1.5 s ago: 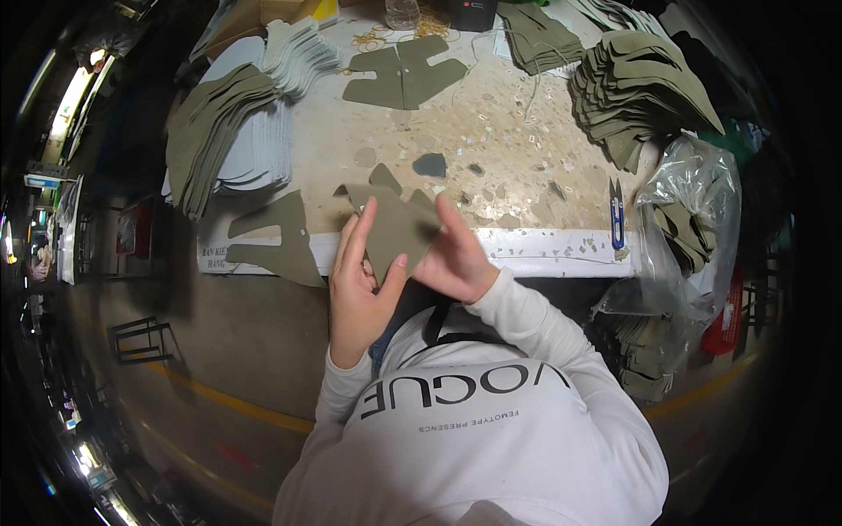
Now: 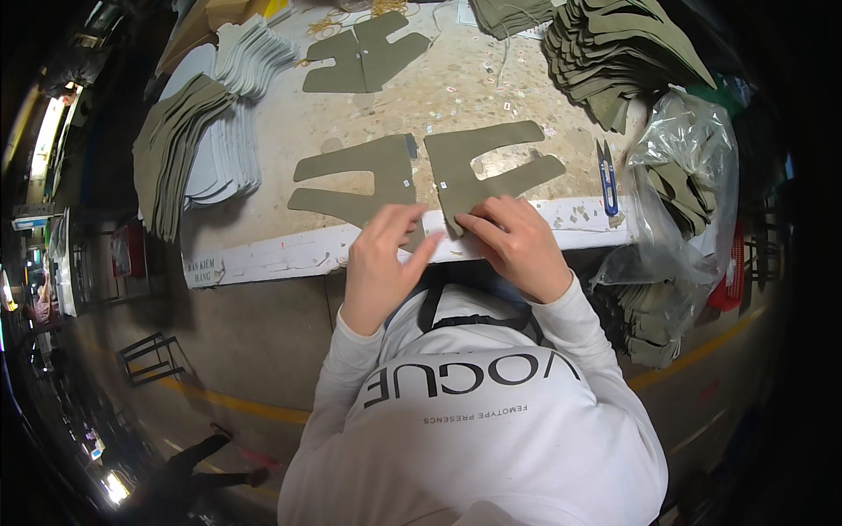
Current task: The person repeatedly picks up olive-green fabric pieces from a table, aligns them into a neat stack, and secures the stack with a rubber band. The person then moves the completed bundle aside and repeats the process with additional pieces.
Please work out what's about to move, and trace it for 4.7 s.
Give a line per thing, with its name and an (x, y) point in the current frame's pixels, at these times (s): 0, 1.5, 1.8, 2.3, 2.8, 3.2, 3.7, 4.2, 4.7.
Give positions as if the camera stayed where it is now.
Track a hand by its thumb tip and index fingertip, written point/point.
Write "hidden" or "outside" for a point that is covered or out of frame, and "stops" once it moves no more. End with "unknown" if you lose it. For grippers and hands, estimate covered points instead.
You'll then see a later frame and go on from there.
large olive forked fabric piece: (460, 164) (467, 154) (460, 189) (460, 184) (462, 198) stops
large olive forked fabric piece: (391, 180) (408, 196) (410, 197) (409, 193) (410, 210) stops
small olive notched fabric piece: (341, 62) (341, 62) (341, 62) (341, 62) (341, 62) (341, 61) (319, 67) (295, 206) (404, 182)
small olive notched fabric piece: (385, 50) (385, 50) (385, 50) (385, 50) (385, 50) (384, 52) (430, 29) (583, 157) (464, 177)
left hand: (434, 241)/(424, 212) (467, 274)/(447, 209) (445, 260)/(411, 195) (434, 254)/(422, 197) (397, 162)/(383, 137) (329, 81)/(309, 80) (297, 61)/(306, 49) (266, 194)/(275, 164) (407, 232)/(392, 196)
right hand: (483, 243)/(464, 219) (441, 231)/(435, 176) (520, 197)/(526, 149) (470, 268)/(453, 249) (467, 120)/(462, 101) (408, 51)/(425, 37) outside (584, 106)/(559, 92) (494, 217)/(491, 178)

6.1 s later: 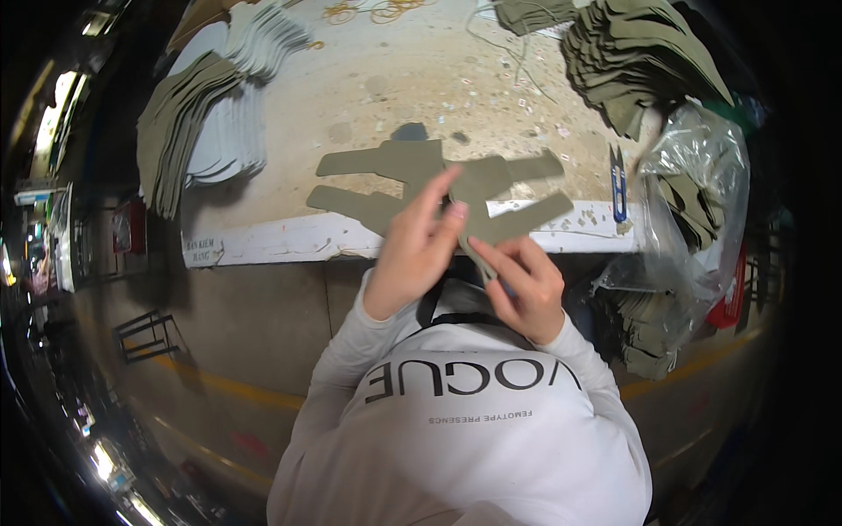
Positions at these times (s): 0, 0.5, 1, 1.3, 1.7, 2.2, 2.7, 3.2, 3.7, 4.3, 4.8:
large olive forked fabric piece: (484, 230) (328, 224) (330, 227) (421, 241) (419, 237) (416, 235) (470, 220) hidden hidden hidden hidden
large olive forked fabric piece: (384, 214) (384, 214) (421, 233) (538, 229) (543, 221) (630, 218) (480, 180) (537, 144) (675, 40) (690, 44) (690, 44)
small olive notched fabric piece: (414, 171) (414, 171) (414, 181) (533, 187) (544, 182) (629, 167) (453, 165) (561, 123) hidden hidden hidden
small olive notched fabric piece: (476, 191) (323, 185) (328, 186) (420, 197) (419, 194) (410, 190) (432, 185) hidden hidden hidden hidden
left hand: (458, 204)/(456, 163) (309, 209)/(319, 159) (320, 217)/(316, 171) (403, 239)/(414, 186) (402, 236)/(411, 182) (382, 228)/(381, 182) (440, 216)/(410, 148) (405, 181)/(400, 152) (405, 187)/(407, 164) (401, 196)/(411, 181) (536, 207)/(551, 193)
right hand: (488, 278)/(476, 243) (494, 229)/(481, 202) (442, 229)/(434, 175) (566, 208)/(548, 175) (558, 195)/(546, 167) (644, 193)/(634, 144) (446, 213)/(450, 164) (584, 137)/(548, 118) (693, 43)/(679, 23) (681, 222)/(692, 189) (693, 210)/(709, 193)

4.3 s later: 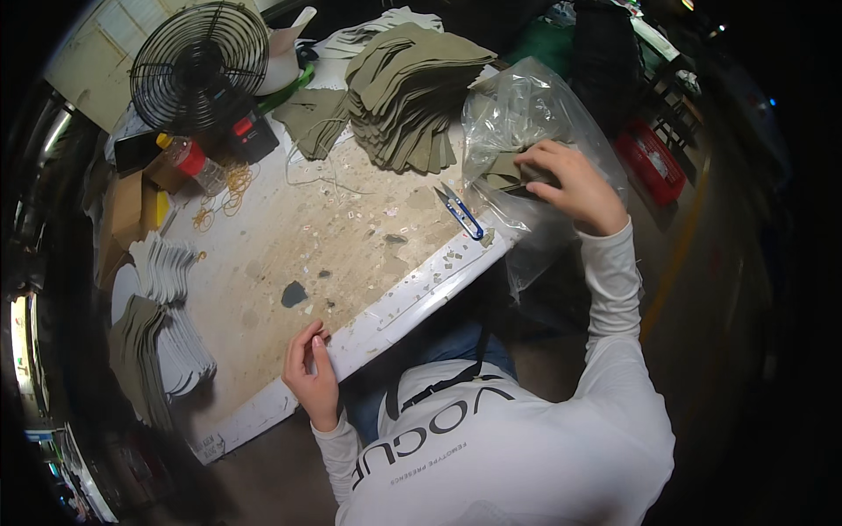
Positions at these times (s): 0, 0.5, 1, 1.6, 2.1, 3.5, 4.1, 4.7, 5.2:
stack of olive fabric pieces: (138, 352) (138, 352) (138, 352) (138, 352) (142, 349) (335, 296) (335, 296) (335, 296) (335, 303)
thin pale green string: (316, 181) (316, 181) (316, 181) (316, 181) (316, 181) (302, 177) (298, 197) (294, 195) (295, 189)
tied bundle of olive fabric pieces: (524, 171) (542, 155) (572, 153) (518, 154) (525, 171) stops
left hand: (314, 339)/(315, 325) (389, 292)/(393, 273) (513, 281)/(518, 217) (92, 366)/(114, 382) (128, 355)/(145, 366) (269, 321)/(258, 306) (277, 205)/(290, 212) (258, 239)/(265, 252) (271, 242)/(278, 254)
right hand: (531, 188)/(518, 155) (533, 168)/(536, 141) (595, 183)/(603, 153) (532, 170)/(536, 147) (435, 217)/(425, 207) (317, 180)/(316, 176) (303, 193)/(309, 189) (344, 177)/(351, 161) (308, 293)/(292, 269)

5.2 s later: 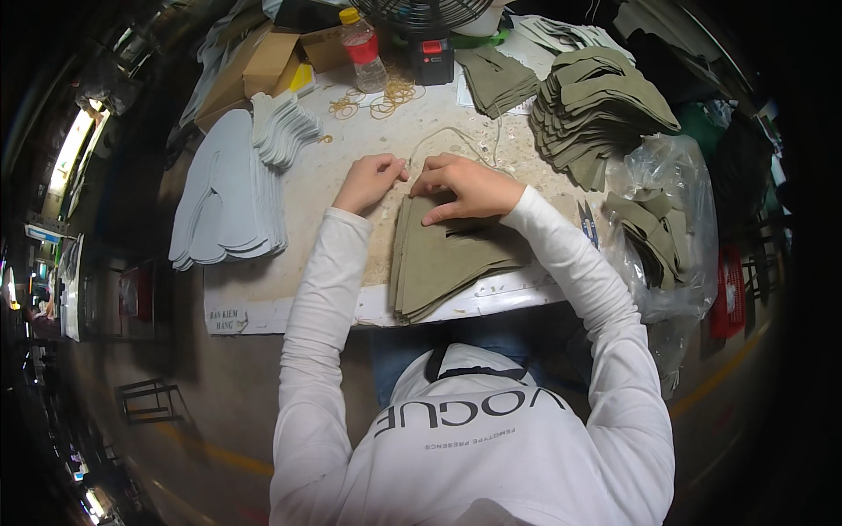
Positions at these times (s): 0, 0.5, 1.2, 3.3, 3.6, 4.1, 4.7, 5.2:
stack of olive fabric pieces: (445, 250) (446, 246) (447, 255) (432, 299) (467, 287) (426, 273) (417, 275) (417, 275)
thin pale green string: (447, 129) (445, 130) (443, 131) hidden hidden (414, 256) (396, 269) (383, 279)
left hand: (402, 163)/(400, 177) (404, 167)/(403, 176) (403, 162)/(406, 174) (358, 311)/(383, 257) (430, 292)/(437, 264) (385, 272)/(373, 299) (365, 295)/(360, 288) (340, 301)/(335, 297)
right hand: (427, 227)/(420, 197) (424, 224)/(424, 190) (400, 223)/(432, 194) (470, 307)/(443, 307) (544, 267)/(515, 267) (435, 214)/(427, 210) (347, 298)/(338, 275) (360, 314)/(373, 309)

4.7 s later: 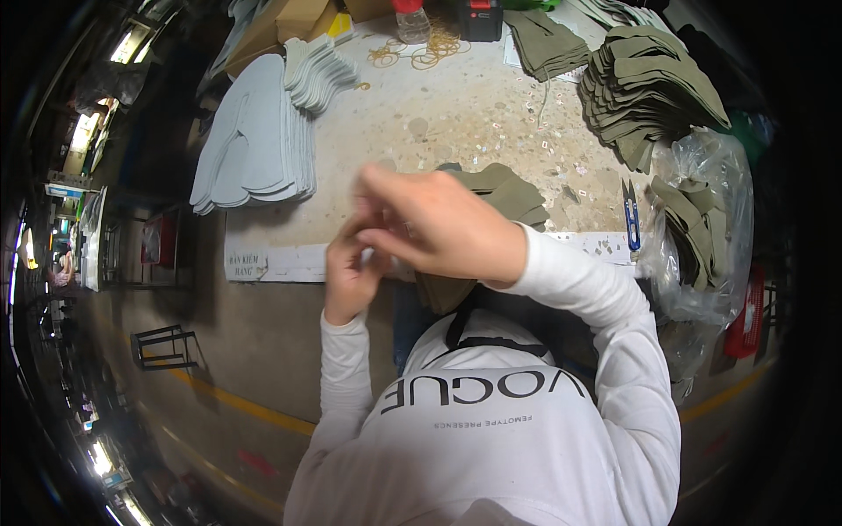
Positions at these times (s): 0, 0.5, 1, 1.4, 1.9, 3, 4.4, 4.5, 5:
thin pale green string: (429, 223) (415, 232) (420, 234) (402, 232) (406, 226) (429, 228) (401, 233) stops
left hand: (393, 247)/(388, 239) (366, 253)/(361, 248) (394, 240)/(399, 247) (400, 235)/(401, 259) (376, 229)/(381, 243) (403, 237)/(402, 239) (403, 239)/(411, 252) (399, 236)/(406, 250) (380, 226)/(389, 245)
right hand: (374, 247)/(367, 222) (387, 267)/(400, 262) (441, 255)/(431, 237) (428, 239)/(422, 229) (431, 182)/(432, 214) (446, 204)/(457, 219) (419, 241)/(395, 224) (416, 236)/(403, 225) (415, 221)/(414, 222)

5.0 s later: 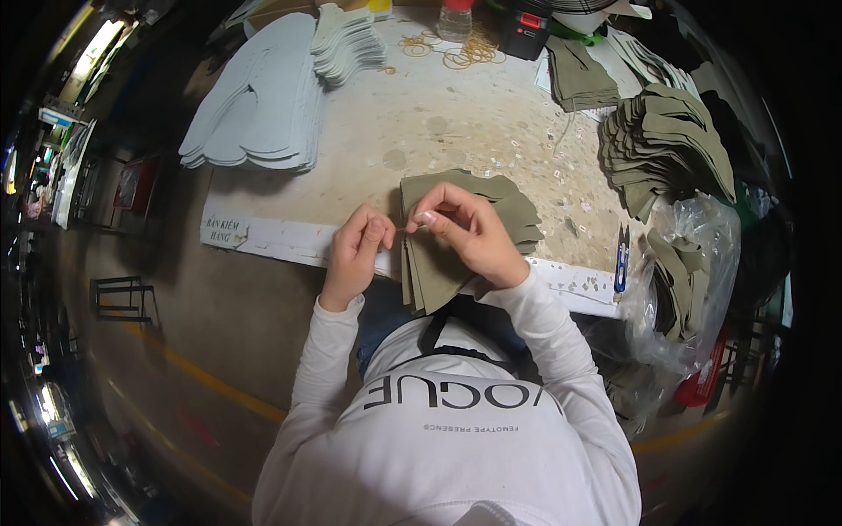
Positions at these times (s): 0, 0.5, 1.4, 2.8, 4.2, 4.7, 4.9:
stack of olive fabric pieces: (454, 237) (454, 237) (671, 405) (633, 402) stops
tied bundle of olive fabric pieces: (678, 283) (678, 283) (678, 283) (677, 270) (435, 211) stops
left hand: (379, 218)/(383, 238) (349, 259)/(360, 272) (471, 227)/(478, 226) (484, 245)/(491, 244) (412, 238)/(377, 193) (429, 245)/(380, 189) (430, 240)/(379, 188)
right hand: (418, 220)/(416, 221) (411, 293)/(408, 260) (692, 431)/(716, 408) (655, 287)/(684, 275) (439, 231)/(448, 217) (436, 232)/(439, 229) (468, 208)/(456, 215)

